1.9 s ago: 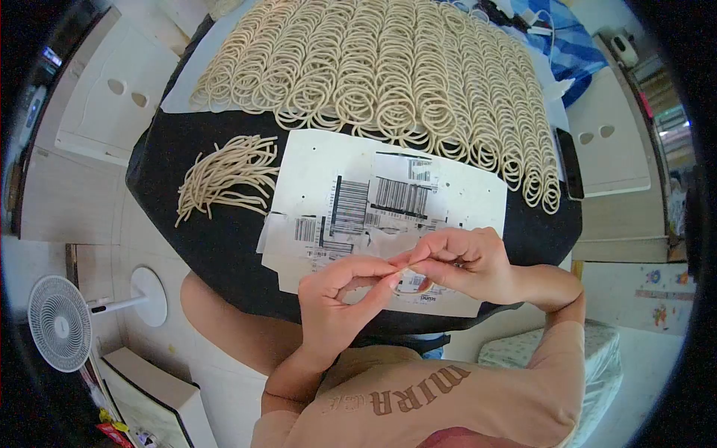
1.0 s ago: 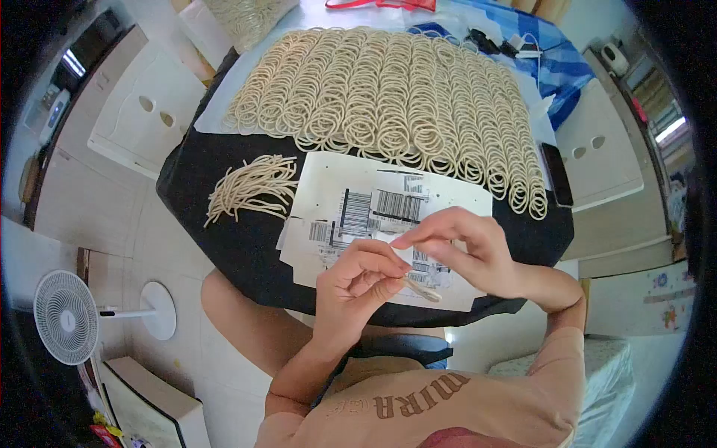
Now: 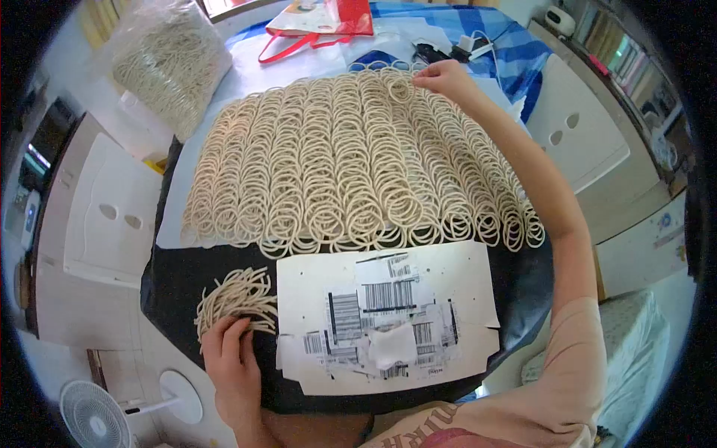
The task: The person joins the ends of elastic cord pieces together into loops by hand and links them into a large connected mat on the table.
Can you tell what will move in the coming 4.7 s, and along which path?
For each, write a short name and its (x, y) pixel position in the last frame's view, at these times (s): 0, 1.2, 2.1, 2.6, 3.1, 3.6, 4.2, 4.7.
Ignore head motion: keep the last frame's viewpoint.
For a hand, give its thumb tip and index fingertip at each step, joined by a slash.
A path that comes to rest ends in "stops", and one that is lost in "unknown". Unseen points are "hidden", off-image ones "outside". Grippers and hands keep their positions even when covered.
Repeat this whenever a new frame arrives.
beige elastic cord piece: hidden (248, 344) (393, 380) (397, 360) (391, 355) (391, 355) (393, 352) (404, 369)
left hand: (246, 336)/(242, 326) (243, 360)/(235, 355) (361, 391)/(354, 386) (380, 372)/(372, 363) (376, 366)/(371, 357) (380, 365)/(374, 357) (383, 366)/(377, 359) (387, 373)/(383, 363)
right hand: (413, 83)/(417, 82) (391, 377)/(388, 364) (418, 374)/(404, 368) (417, 345)/(411, 336) (411, 346)/(403, 339) (409, 344)/(404, 337) (408, 340)/(402, 334) (410, 357)/(396, 352)

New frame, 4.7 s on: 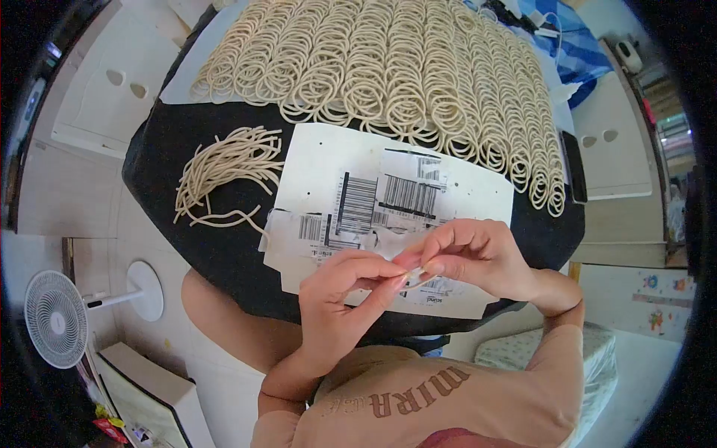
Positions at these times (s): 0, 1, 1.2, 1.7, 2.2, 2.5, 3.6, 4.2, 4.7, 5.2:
beige elastic cord piece: (419, 281) (425, 281) (423, 280) (419, 281) (418, 288) (430, 301) (525, 188) (477, 21) (474, 22) (510, 17)
beige elastic cord piece: (235, 213) (235, 213) (235, 213) (235, 213) (235, 213) (235, 213) (235, 213) hidden hidden (255, 214)
left hand: (396, 282)/(396, 268) (394, 284)/(397, 269) (393, 281)/(395, 266) (392, 280)/(394, 264) (393, 281)/(394, 266) (400, 286)/(397, 277) (291, 249)/(306, 234) (253, 230)/(258, 216) (255, 229)/(256, 216) (256, 229)/(251, 223)
right hand: (432, 267)/(417, 257) (431, 267)/(418, 261) (429, 266)/(417, 261) (428, 267)/(414, 258) (430, 274)/(416, 262) (438, 280)/(426, 266) (496, 174)/(494, 170) (484, 24)/(483, 30) (481, 25)/(480, 29) (453, 108)/(448, 104)

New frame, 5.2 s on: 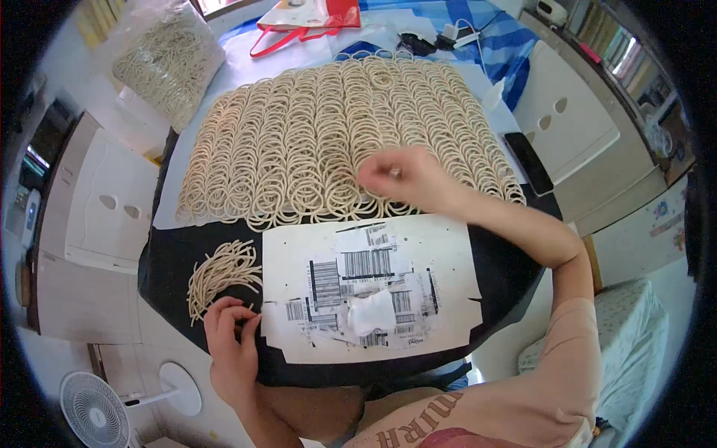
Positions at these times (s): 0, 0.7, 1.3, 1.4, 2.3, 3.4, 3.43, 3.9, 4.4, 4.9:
beige elastic cord piece: (251, 308) (371, 344) (379, 328) (375, 326) (376, 329) (377, 338) (379, 339) (384, 346) stops
left hand: (252, 320)/(246, 317) (343, 363)/(332, 350) (362, 339)/(355, 329) (362, 340)/(355, 329) (357, 338)/(352, 328) (364, 345)/(361, 333) stops
right hand: (368, 183)/(366, 179) (402, 337)/(383, 330) (394, 314)/(386, 307) (391, 314)/(382, 307) (389, 311)/(383, 304) (388, 325)/(374, 323) (389, 325)/(375, 324) (387, 334)/(376, 326) stops

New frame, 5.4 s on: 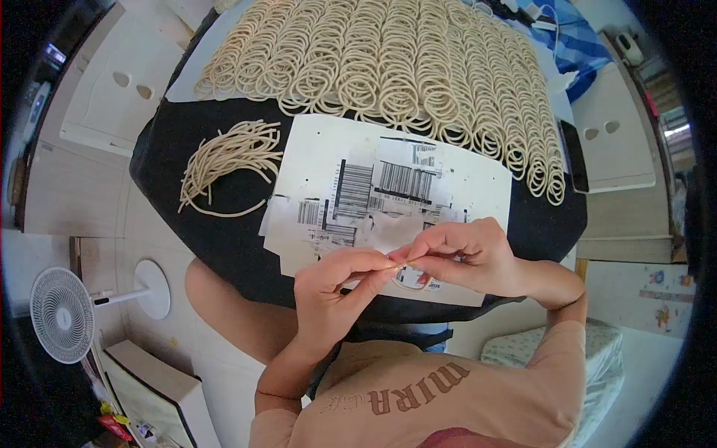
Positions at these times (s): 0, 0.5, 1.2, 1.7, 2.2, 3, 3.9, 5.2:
beige elastic cord piece: (411, 282) (411, 284) (414, 277) (532, 263) (457, 213) stops
beige elastic cord piece: (225, 215) (225, 215) (225, 215) (225, 215) (239, 216) (224, 210) (235, 193) (413, 274)
left hand: (387, 272)/(388, 262) (387, 275)/(388, 264) (382, 275)/(383, 262) (380, 287)/(379, 278) (242, 222)/(230, 204) (236, 196)/(225, 203) (225, 203)/(223, 208) (380, 275)/(378, 266)
right hand: (425, 264)/(410, 258) (423, 263)/(408, 262) (428, 256)/(417, 243) (516, 209)/(501, 205) (486, 208)/(483, 194) (483, 178)/(487, 170) (488, 221)/(494, 213) (434, 245)/(422, 224)

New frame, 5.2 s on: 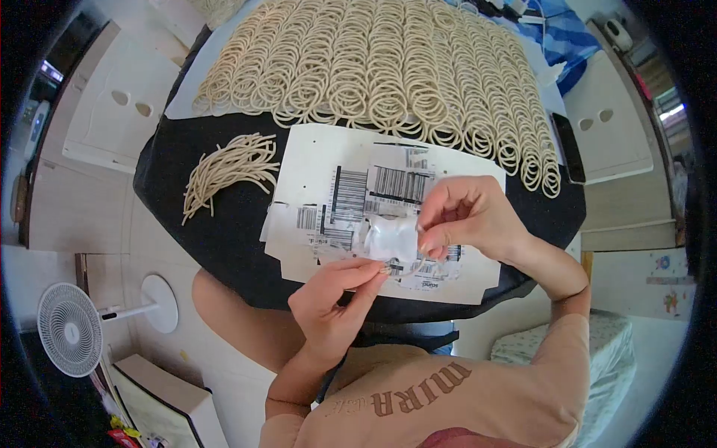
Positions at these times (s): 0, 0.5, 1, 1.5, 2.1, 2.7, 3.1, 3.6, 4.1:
beige elastic cord piece: (408, 272) (400, 256) (398, 252) (395, 256) (398, 271) stops
left hand: (377, 276)/(374, 266) (380, 266)/(378, 252) (382, 268)/(380, 254) (382, 268)/(379, 256) (379, 273)/(382, 261) (380, 276)/(382, 268) (381, 276)/(382, 268) (380, 276)/(382, 265) (381, 271)/(377, 261)
right hand: (426, 242)/(414, 223) (414, 245)/(409, 233) (414, 243)/(411, 231) (415, 245)/(408, 232) (412, 260)/(400, 252) (411, 267)/(399, 255) (412, 268)/(400, 256) (411, 265)/(401, 257) (410, 260)/(396, 250)

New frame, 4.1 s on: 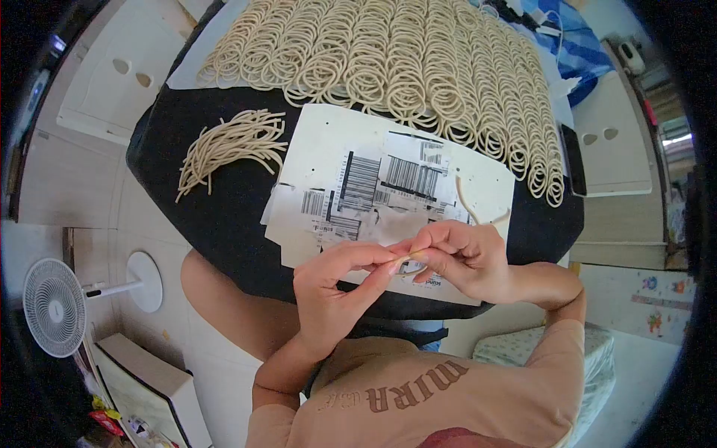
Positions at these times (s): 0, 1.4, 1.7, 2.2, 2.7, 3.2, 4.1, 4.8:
beige elastic cord piece: (412, 269) (480, 137) (494, 10) (469, 17) (481, 12) (481, 12) hidden hidden
beige elastic cord piece: hidden hidden hidden hidden (219, 137) (358, 314) (409, 277) (409, 248)
left hand: (390, 266)/(388, 255) (282, 152)/(285, 129) (243, 138)/(240, 120) (244, 136)/(238, 129) (223, 134)/(217, 127) (293, 297)/(272, 285) (367, 272)/(377, 256) (381, 269)/(385, 252)
right hand: (422, 257)/(408, 245) (509, 133)/(509, 132) (515, 15)/(514, 21) (483, 22)/(485, 26) (522, 48)/(519, 52) (393, 353)/(374, 307) (424, 248)/(426, 239) (423, 237)/(424, 223)

